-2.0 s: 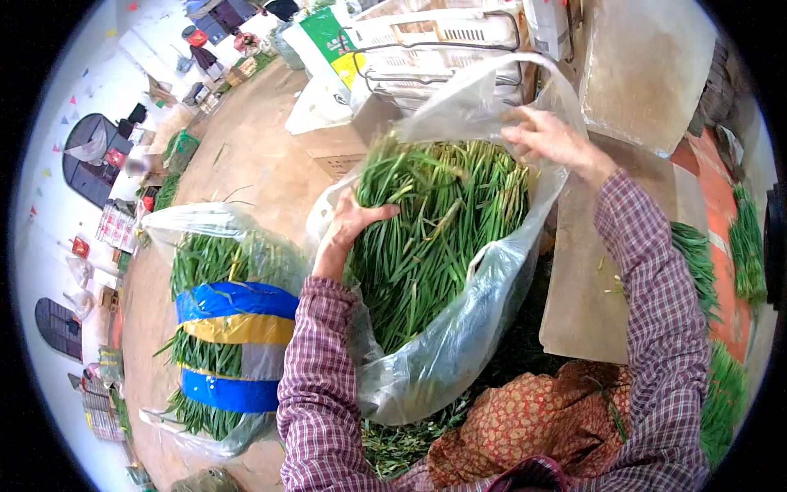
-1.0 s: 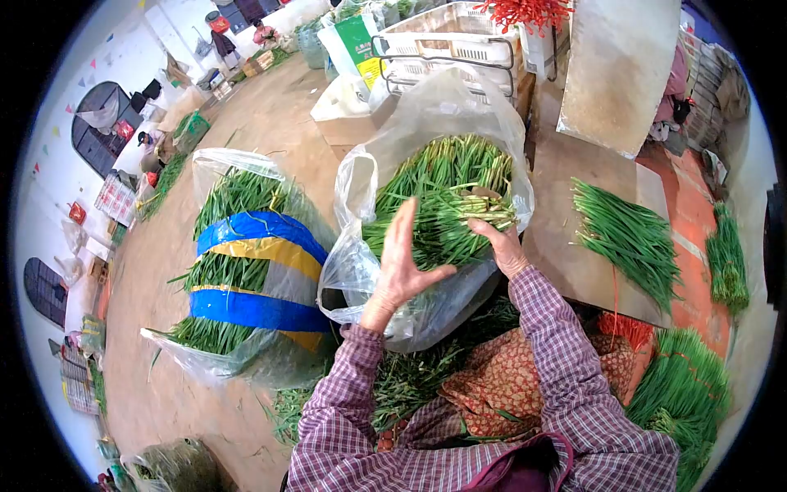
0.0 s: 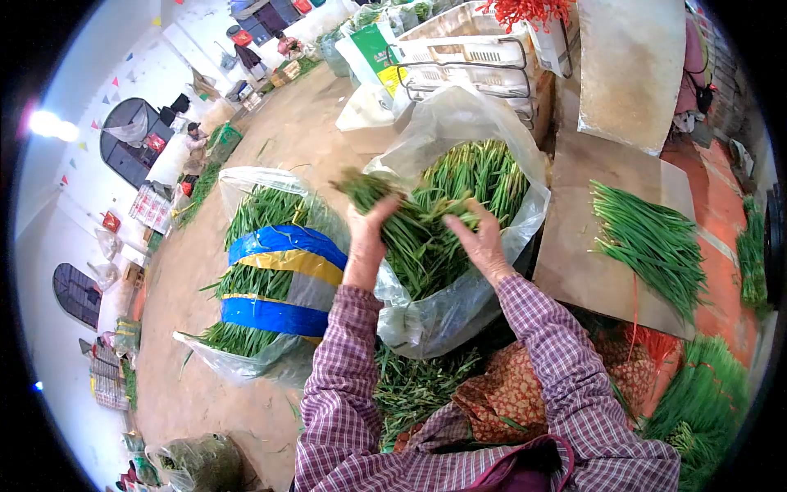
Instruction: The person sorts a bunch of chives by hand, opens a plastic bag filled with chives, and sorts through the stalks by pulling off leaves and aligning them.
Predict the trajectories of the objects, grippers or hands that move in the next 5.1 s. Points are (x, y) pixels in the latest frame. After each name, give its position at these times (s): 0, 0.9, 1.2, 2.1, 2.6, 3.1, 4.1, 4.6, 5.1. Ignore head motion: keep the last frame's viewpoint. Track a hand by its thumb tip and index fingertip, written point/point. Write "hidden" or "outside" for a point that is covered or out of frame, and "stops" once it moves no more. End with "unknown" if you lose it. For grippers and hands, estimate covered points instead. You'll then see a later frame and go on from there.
large bunch of chives: (400, 228) (376, 365) (376, 411) (364, 376) (332, 377) (354, 393) (308, 336) (299, 338) (293, 335)
left hand: (390, 196)/(388, 185) (252, 340)/(259, 310) (265, 384)/(269, 360) (317, 416)/(347, 368) (344, 416)/(355, 407) (334, 440)/(338, 432) (302, 445)/(304, 436) (316, 428)/(321, 424) (326, 432)/(325, 421)
right hand: (447, 220)/(452, 210) (499, 281)/(503, 223) (409, 423)/(404, 360) (396, 369)/(361, 347) (369, 394)/(351, 359) (417, 392)/(401, 366) (374, 364)/(356, 331) (353, 366)/(350, 335) (348, 364)/(350, 332)

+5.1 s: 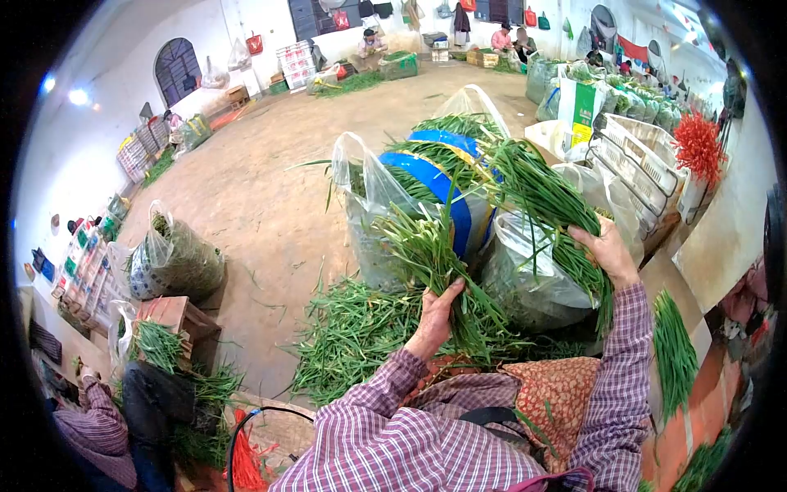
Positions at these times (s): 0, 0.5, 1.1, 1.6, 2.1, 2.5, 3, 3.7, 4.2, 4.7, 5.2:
large bunch of chives: (541, 194) (534, 192) (478, 247) (469, 263) (467, 273) (422, 276) (444, 274) (431, 270) (442, 276) (441, 277) (453, 280)
left hand: (461, 281)/(459, 276) (481, 271)/(488, 262) (488, 282)/(497, 279) (478, 308)/(481, 298) (455, 321)/(467, 306) (398, 307)/(408, 318) (430, 313)/(436, 315) (414, 309)/(426, 304) (428, 313)/(442, 307) (430, 314)/(441, 306) (436, 317)/(446, 315)
right hand: (568, 228)/(567, 219) (558, 237)/(560, 225) (485, 325)/(508, 272) (503, 255)/(530, 213) (529, 235)/(534, 240) (598, 241)/(606, 245) (509, 284)/(520, 267) (556, 315)/(555, 292) (541, 291)/(548, 272) (582, 259)/(583, 263) (537, 279)/(548, 266)

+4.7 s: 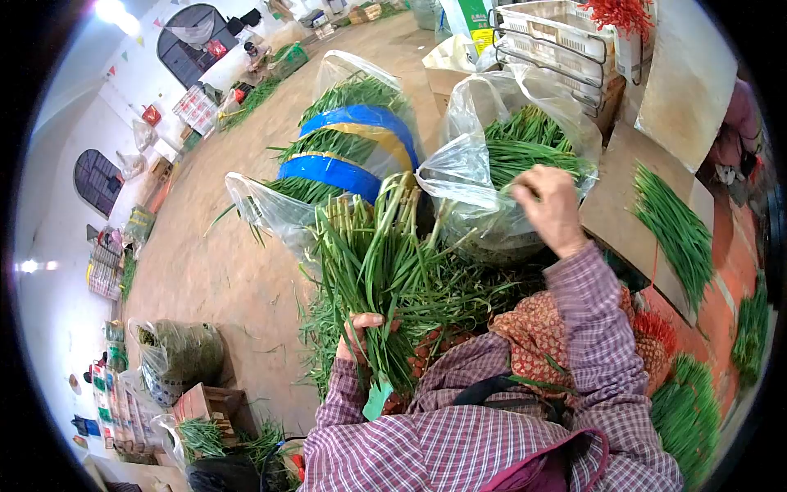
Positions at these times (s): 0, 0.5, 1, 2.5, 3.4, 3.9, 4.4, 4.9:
large bunch of chives: (371, 273) (387, 268) (373, 266) (379, 277) (330, 273) (309, 259) (304, 274) (328, 260)
small bunch of chives: hidden hidden hidden (474, 241) (514, 287) (501, 308) (487, 293) (478, 289)
left hand: (375, 318)/(387, 300) (385, 315)/(398, 305) (376, 308)/(391, 300) (392, 316)/(414, 292) (341, 318)/(355, 276) (333, 282)/(332, 252) (305, 288)/(307, 266) (339, 301)/(357, 264)
right hand: (515, 187)/(519, 190) (458, 245)/(464, 224) (493, 223)/(493, 223) (446, 191)/(445, 189) (497, 225)/(491, 235) (478, 256)/(467, 265) (436, 257)/(440, 266) (429, 263)/(430, 263)

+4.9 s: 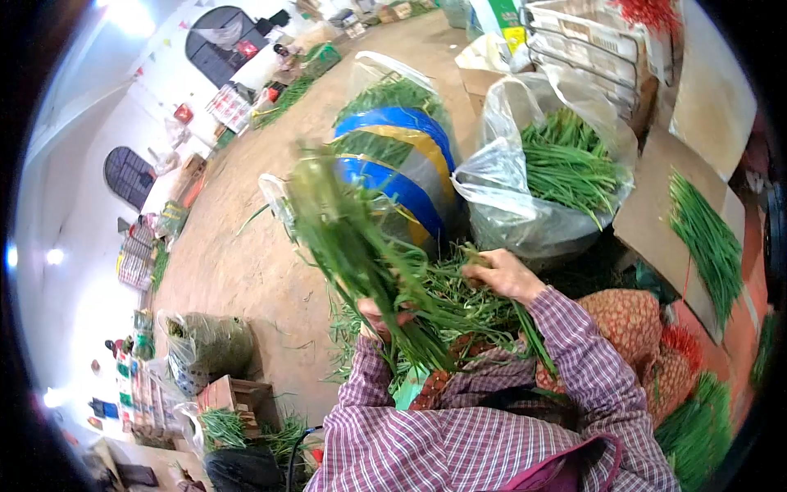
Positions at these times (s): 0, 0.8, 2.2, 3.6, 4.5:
large bunch of chives: (363, 264) (413, 261) (389, 274) stops
small bunch of chives: (510, 298) (500, 234) (480, 267) (640, 164) (504, 277)
left hand: (372, 305)/(391, 270) (414, 306)/(430, 303) (386, 302)/(417, 301) (400, 307)/(415, 310) (409, 306)/(421, 303)
right hand: (464, 270)/(464, 269) (482, 230)/(478, 213) (446, 253)/(432, 229) (680, 101)/(654, 90) (481, 227)/(490, 252)

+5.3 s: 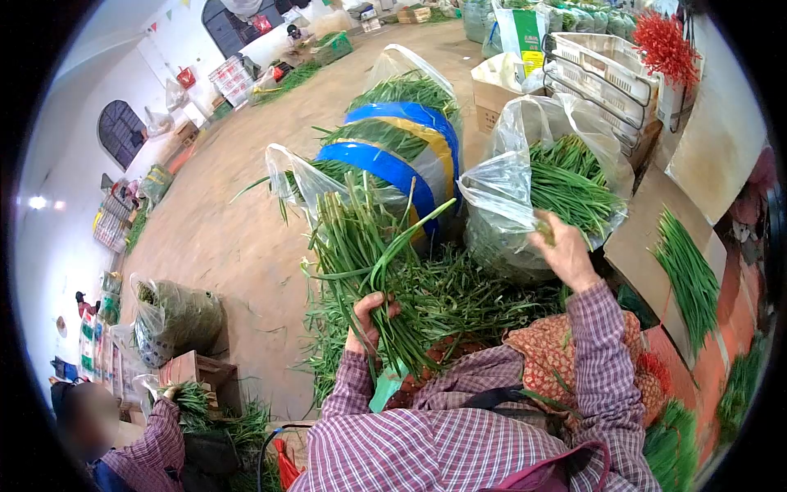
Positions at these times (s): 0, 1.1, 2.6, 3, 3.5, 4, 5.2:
large bunch of chives: (365, 271) (386, 273) stops
small bunch of chives: (553, 246) (466, 232) (505, 248) (479, 258) (501, 252) (510, 252) (498, 243)
left hand: (378, 296)/(390, 294) (406, 308)/(409, 296) (402, 304)/(403, 294) (409, 306)/(410, 294) (406, 305)/(410, 289) (413, 306)/(417, 289) (401, 299)/(411, 306)
right hand: (530, 232)/(536, 216) (424, 211)/(433, 200) (465, 186)/(467, 188) (434, 220)/(445, 220) (498, 172)/(496, 187) (473, 194)/(474, 202) (458, 202)/(465, 194)

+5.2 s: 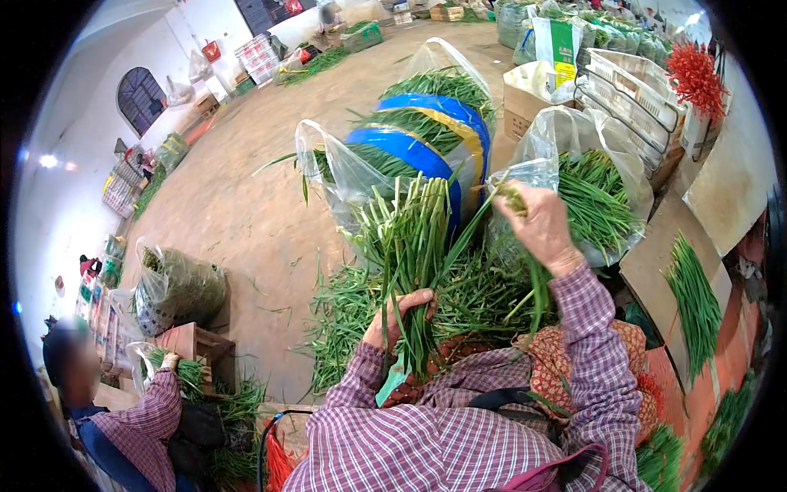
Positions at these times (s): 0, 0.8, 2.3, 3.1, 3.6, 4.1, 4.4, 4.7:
large bunch of chives: (412, 261) (384, 256) (432, 289) (371, 241) (414, 240) (417, 255) (394, 259) (399, 255)
small bunch of chives: (531, 246) (566, 245) (508, 342) (553, 282) (509, 243) (494, 259) (534, 251) (518, 270)
left hand: (426, 292)/(434, 300) (399, 283)/(404, 292) (428, 330)/(432, 257) (386, 263)/(391, 245) (431, 279)/(437, 271) (439, 288)/(434, 263) (406, 278)/(404, 272) (414, 286)/(417, 279)
right hand: (497, 200)/(504, 194) (566, 178)/(564, 177) (515, 279)/(497, 280) (603, 233)/(597, 233) (470, 219)/(482, 186) (456, 218)/(464, 230) (532, 186)/(519, 193) (475, 242)/(483, 225)

